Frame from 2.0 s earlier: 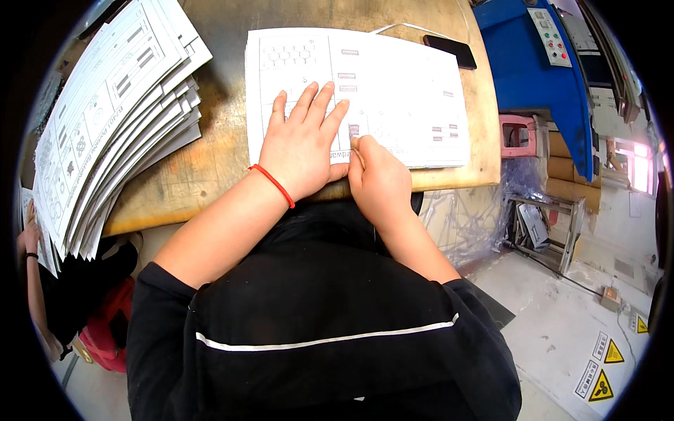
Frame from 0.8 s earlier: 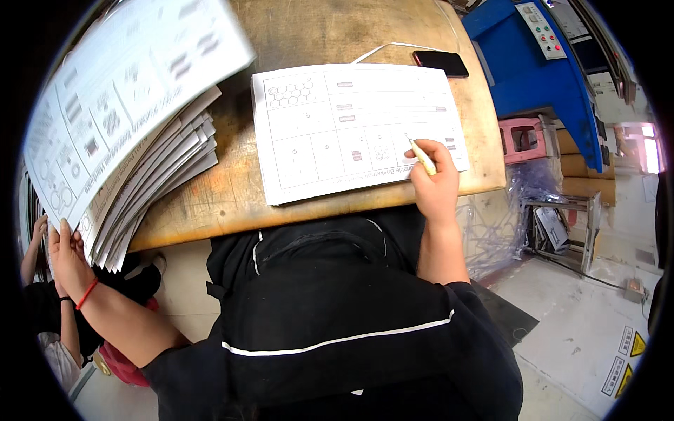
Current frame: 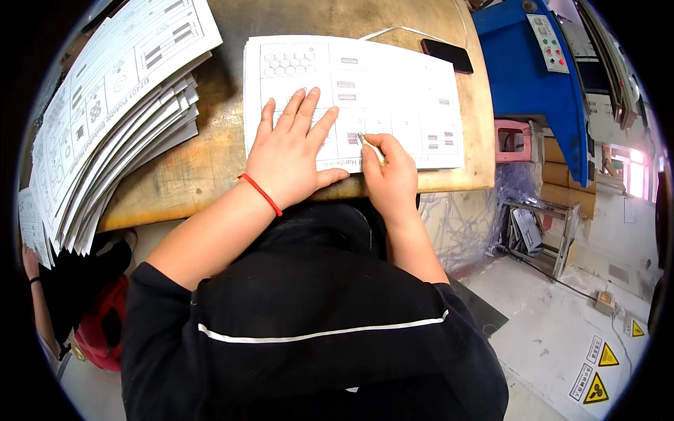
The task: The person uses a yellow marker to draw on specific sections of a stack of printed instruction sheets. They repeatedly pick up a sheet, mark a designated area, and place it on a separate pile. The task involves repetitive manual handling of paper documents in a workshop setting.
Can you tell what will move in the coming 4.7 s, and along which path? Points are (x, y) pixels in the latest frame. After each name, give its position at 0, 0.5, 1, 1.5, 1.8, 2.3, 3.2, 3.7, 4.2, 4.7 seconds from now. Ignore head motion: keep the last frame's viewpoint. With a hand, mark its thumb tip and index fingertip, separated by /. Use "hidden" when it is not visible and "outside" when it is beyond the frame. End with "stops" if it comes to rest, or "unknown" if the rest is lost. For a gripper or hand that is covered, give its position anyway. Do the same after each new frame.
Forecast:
yellow marker: (374, 149) (369, 160) (356, 151) (392, 154) (457, 156) (467, 164) (377, 145) (369, 155) (371, 160) (354, 153)
printed instruction sheet: (354, 102) (354, 102) (354, 102) (354, 102) (357, 108) (368, 100) (106, 85) stops
right hand: (365, 149)/(368, 140) (364, 160)/(365, 153) (351, 150)/(352, 142) (386, 158)/(386, 142) (452, 163)/(458, 145) (459, 168)/(466, 155) (368, 147)/(368, 134) (363, 154)/(364, 147) (364, 161)/(366, 153) (349, 152)/(350, 145)

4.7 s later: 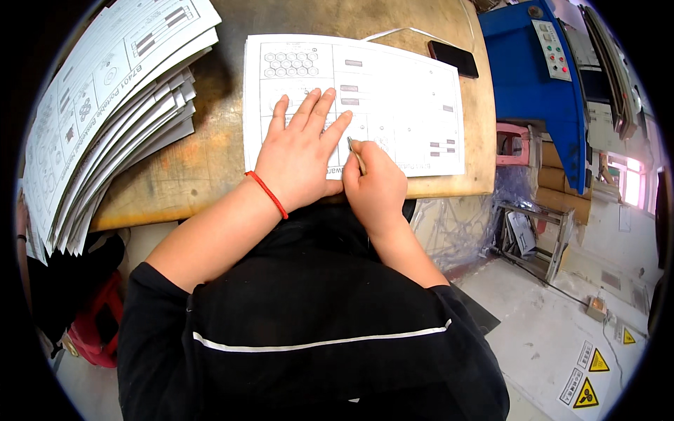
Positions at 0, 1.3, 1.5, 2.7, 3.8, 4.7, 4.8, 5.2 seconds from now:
yellow marker: (357, 156) (458, 169) (456, 165) (377, 160) (363, 167) (463, 166) (466, 167) (429, 145)
printed instruction sheet: (355, 105) (361, 107) (345, 32) (97, 94) (97, 94) (97, 94) (97, 94) hidden
printed instruction sheet: hidden hidden (360, 110) (360, 110) (360, 110) (369, 112) (387, 117) (114, 33)
left hand: (339, 174)/(347, 112) (284, 180)/(290, 169) (182, 168)/(184, 123) (357, 180)/(357, 123) (350, 170)/(349, 116) (256, 169)/(249, 167) (283, 190)/(283, 180) unknown
right hand: (352, 154)/(354, 147) (450, 175)/(458, 158) (448, 170)/(456, 153) (368, 159)/(372, 151) (354, 166)/(358, 161) (457, 170)/(465, 157) (458, 170)/(467, 157) (416, 150)/(424, 129)

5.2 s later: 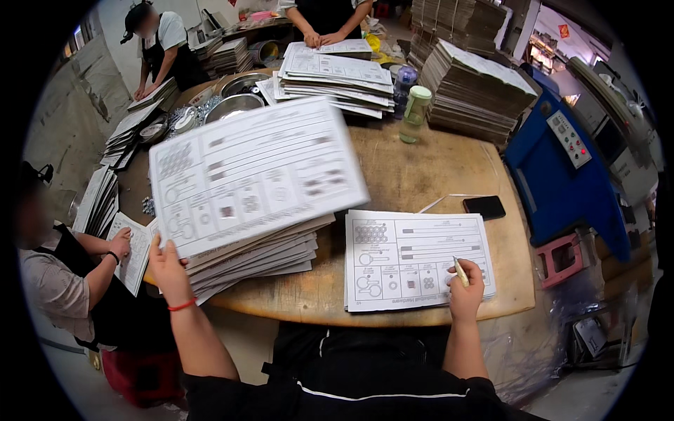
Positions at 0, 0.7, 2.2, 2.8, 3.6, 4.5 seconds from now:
yellow marker: (461, 273) (427, 290) (459, 295) (483, 298) (426, 296) (418, 290)
printed instruction sheet: (255, 175) (253, 211) (253, 211) (253, 211) hidden hidden
printed instruction sheet: (418, 258) (418, 258) (418, 258) (309, 66) (240, 211) (240, 211)
left hand: (168, 242)/(162, 232) (403, 308)/(404, 263) (410, 305)/(410, 281) (221, 199)/(217, 167) (407, 304)/(403, 259) (406, 301)/(401, 259)
right hand: (453, 278)/(457, 263) (420, 289)/(421, 284) (446, 294)/(453, 283) (479, 297)/(484, 286) (419, 295)/(421, 290) (412, 290)/(414, 286)

